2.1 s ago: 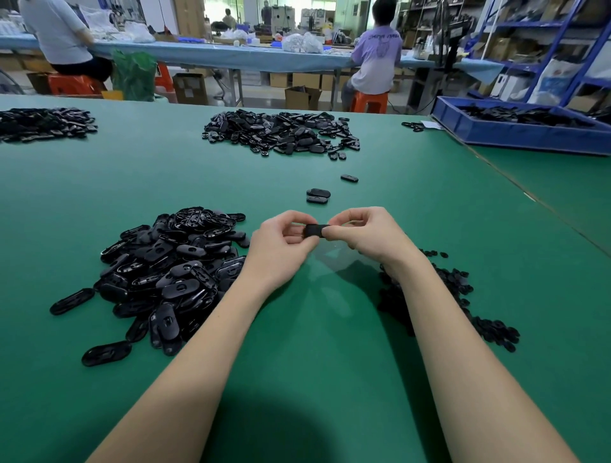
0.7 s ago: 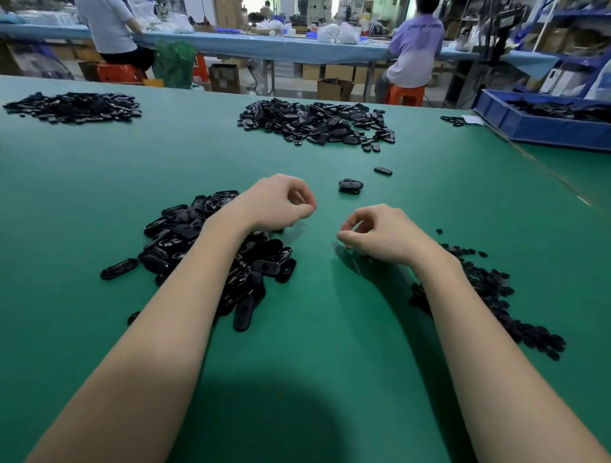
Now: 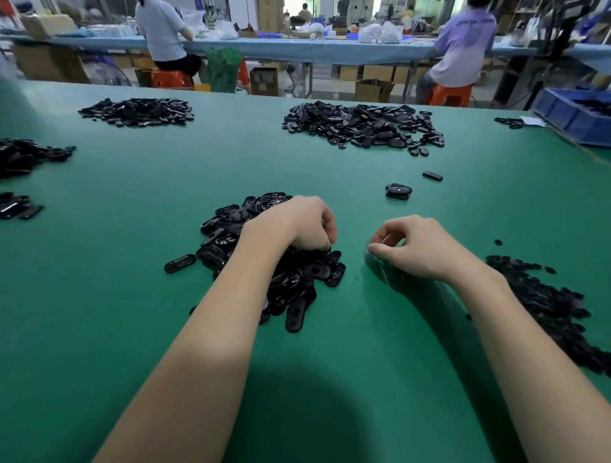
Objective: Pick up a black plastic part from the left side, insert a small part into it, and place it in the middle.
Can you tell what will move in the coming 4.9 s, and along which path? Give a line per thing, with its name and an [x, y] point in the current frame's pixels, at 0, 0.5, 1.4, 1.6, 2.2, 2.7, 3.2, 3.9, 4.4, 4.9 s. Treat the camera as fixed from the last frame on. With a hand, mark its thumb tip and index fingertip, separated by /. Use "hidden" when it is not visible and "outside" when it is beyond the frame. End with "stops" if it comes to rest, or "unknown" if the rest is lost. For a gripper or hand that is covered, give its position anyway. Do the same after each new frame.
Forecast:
black oval plastic shell: hidden [329, 240] [427, 230] [423, 235] [411, 235] [399, 232] [409, 232] stops
small black round insert: hidden hidden hidden hidden hidden [436, 234] [419, 227] [420, 232] hidden hidden
left hand: [324, 243]/[334, 242] [329, 224]/[345, 231] [407, 230]/[408, 223] [413, 233]/[416, 229] [400, 235]/[408, 225] [388, 234]/[397, 224] [409, 233]/[407, 226] [406, 230]/[415, 229] [405, 226]/[416, 226] [406, 240]/[411, 231]
right hand: [369, 244]/[372, 249] [371, 245]/[373, 249] [431, 229]/[427, 222] [427, 236]/[422, 232] [471, 253]/[458, 251] [442, 231]/[429, 234] [424, 230]/[419, 228] [421, 233]/[423, 232] [417, 231]/[424, 231] [414, 236]/[422, 236]

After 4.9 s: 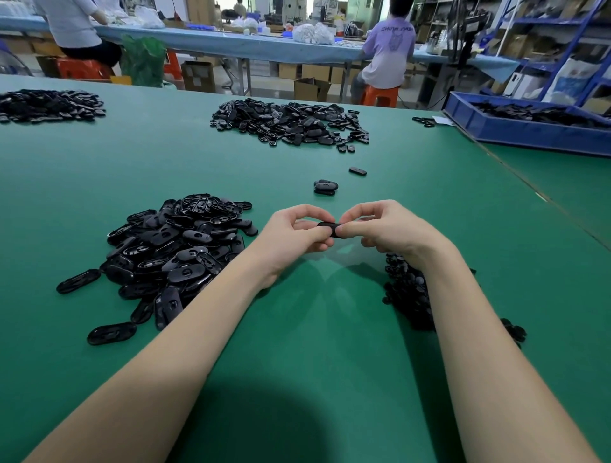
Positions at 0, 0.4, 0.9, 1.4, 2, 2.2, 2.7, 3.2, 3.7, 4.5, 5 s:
black oval plastic shell: [330, 229] [324, 228] [325, 225] [324, 221] [320, 222] [319, 218] [330, 186] [326, 185] stops
black oval plastic shell: hidden hidden hidden hidden hidden hidden hidden hidden hidden [310, 237] [323, 246]
left hand: [326, 234]/[330, 225] [324, 234]/[325, 226] [325, 233]/[325, 223] [323, 230]/[323, 220] [319, 229]/[318, 221] [320, 227]/[323, 215] [334, 183]/[329, 178] [324, 188]/[314, 186] [295, 197]/[298, 218] [304, 203]/[312, 227] [318, 219]/[324, 241]
right hand: [333, 230]/[340, 229] [330, 231]/[338, 231] [329, 228]/[339, 226] [328, 225]/[337, 223] [323, 226]/[333, 224] [329, 219]/[334, 218] [351, 218]/[348, 221] [336, 224]/[335, 229] [275, 253]/[264, 248] [313, 228]/[324, 227] [357, 241]/[363, 249]

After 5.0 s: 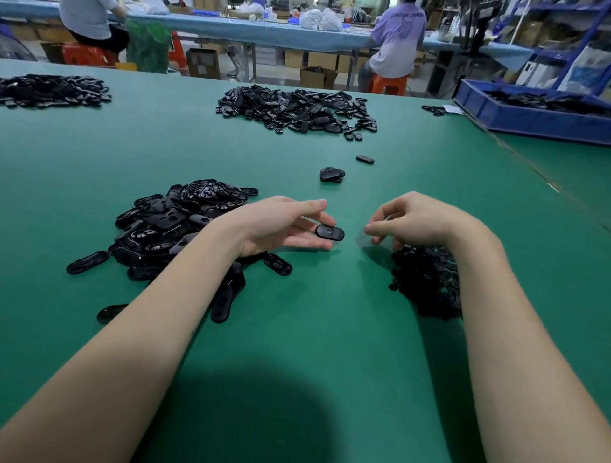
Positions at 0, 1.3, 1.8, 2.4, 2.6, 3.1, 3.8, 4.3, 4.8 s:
black oval plastic shell: [329, 232] [332, 227] [323, 218] [321, 209] [324, 203] [330, 200] [333, 202] [335, 204] [331, 209]
small black round insert: hidden hidden hidden [347, 223] [340, 209] [337, 202] [337, 203] hidden hidden
left hand: [325, 205]/[331, 227] [320, 229]/[331, 218] [313, 232]/[334, 208] [324, 213]/[325, 199] [330, 206]/[323, 193] [328, 207]/[329, 191] [333, 208]/[331, 194] [335, 208]/[329, 197] [332, 212]/[326, 202]
right hand: [364, 227]/[370, 236] [392, 247]/[390, 241] [381, 248]/[383, 243] [349, 223]/[351, 222] [344, 212]/[344, 210] [340, 203]/[341, 202] [335, 201]/[338, 200] [334, 203]/[338, 203] [334, 210]/[338, 211]

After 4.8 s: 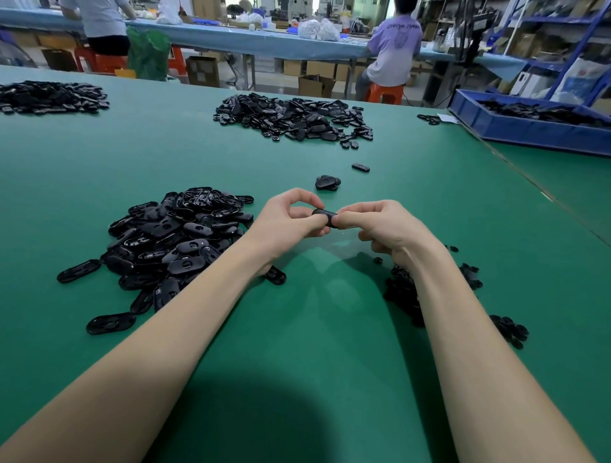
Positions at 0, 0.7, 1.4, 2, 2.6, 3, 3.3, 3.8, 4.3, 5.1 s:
black oval plastic shell: [326, 218] [325, 218] [329, 213] [326, 207] [326, 188] [327, 175] stops
black oval plastic shell: [275, 275] [275, 275] [275, 275] [275, 275] [275, 275] [275, 275] [275, 269] [329, 231] [331, 233] [324, 223]
small black round insert: [377, 261] [377, 261] [377, 261] [377, 261] [377, 261] [377, 261] [377, 261] [377, 261] [377, 261] [344, 217]
left hand: [326, 221]/[321, 211] [324, 225]/[322, 215] [327, 222]/[330, 213] [320, 211]/[324, 204] [335, 166]/[322, 163] [313, 181]/[319, 193] [311, 201]/[316, 209] [324, 217]/[329, 229] [324, 228]/[326, 229] [324, 234]/[330, 212]
right hand: [329, 219]/[333, 220] [329, 220]/[338, 221] [328, 218]/[342, 218] [344, 214]/[345, 211] [342, 223]/[342, 224] [294, 245]/[306, 248] [280, 273]/[290, 263] [332, 231]/[338, 230] [373, 254]/[377, 249] [348, 219]/[343, 220]

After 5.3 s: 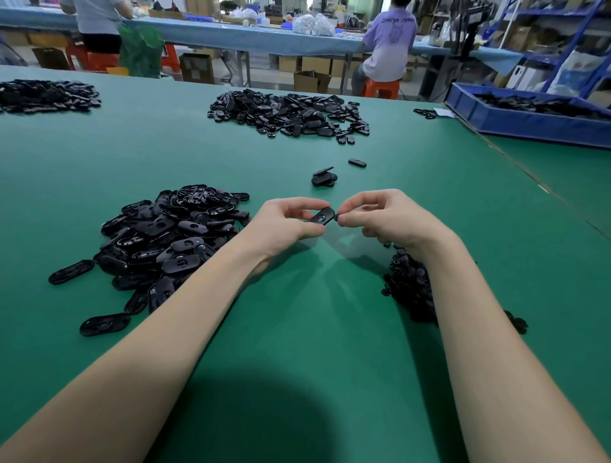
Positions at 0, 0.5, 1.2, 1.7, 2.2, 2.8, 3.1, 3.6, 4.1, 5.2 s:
black oval plastic shell: [323, 217] [327, 219] [329, 217] [327, 217] [328, 217] [325, 209] [321, 208] [321, 214] [325, 215] [322, 177]
left hand: [324, 232]/[330, 209] [327, 222]/[330, 204] [332, 232]/[329, 210] [330, 231]/[330, 211] [326, 225]/[331, 208] [332, 213]/[327, 205] [323, 214]/[322, 205] [323, 222]/[322, 211] [325, 223]/[326, 214] [320, 168]/[316, 169]
right hand: [337, 220]/[339, 218] [334, 218]/[336, 215] [336, 220]/[337, 217] [332, 221]/[334, 216] [329, 217]/[337, 211] [326, 213]/[335, 216] [322, 209]/[331, 212] [325, 217]/[332, 217] [329, 218]/[339, 217] [346, 182]/[343, 200]

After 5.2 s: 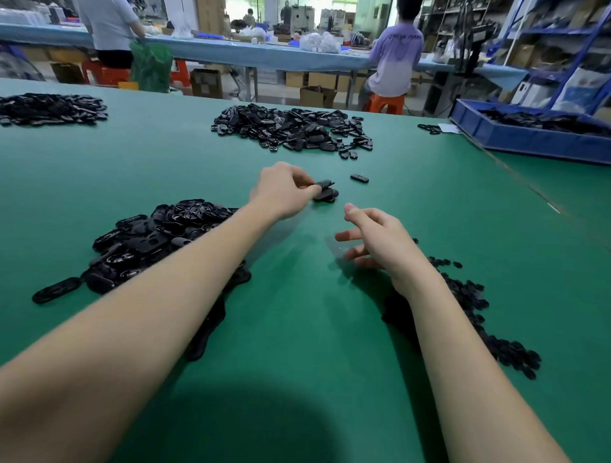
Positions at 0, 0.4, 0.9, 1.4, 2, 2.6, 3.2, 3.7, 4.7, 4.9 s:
black oval plastic shell: hidden hidden [235, 278] [235, 278] [264, 273] [333, 253] [327, 243] [329, 240] stops
small black round insert: hidden hidden hidden [383, 266] [383, 266] [381, 265] [380, 264] [336, 243] hidden hidden
left hand: [320, 184]/[315, 185] [337, 181]/[322, 178] [305, 206]/[303, 227] [297, 206]/[298, 233] [303, 212]/[291, 247] [330, 251]/[340, 243] [315, 247]/[325, 233] [330, 246]/[325, 232] [332, 243]/[328, 232] [326, 244]/[328, 231]
right hand: [345, 201]/[343, 218] [344, 198]/[342, 216] [311, 242]/[316, 240] [241, 283]/[236, 271] [269, 279]/[267, 266] [361, 250]/[361, 247] [382, 263]/[387, 262] [339, 249]/[341, 245] [329, 240]/[343, 243] [331, 241]/[340, 241]

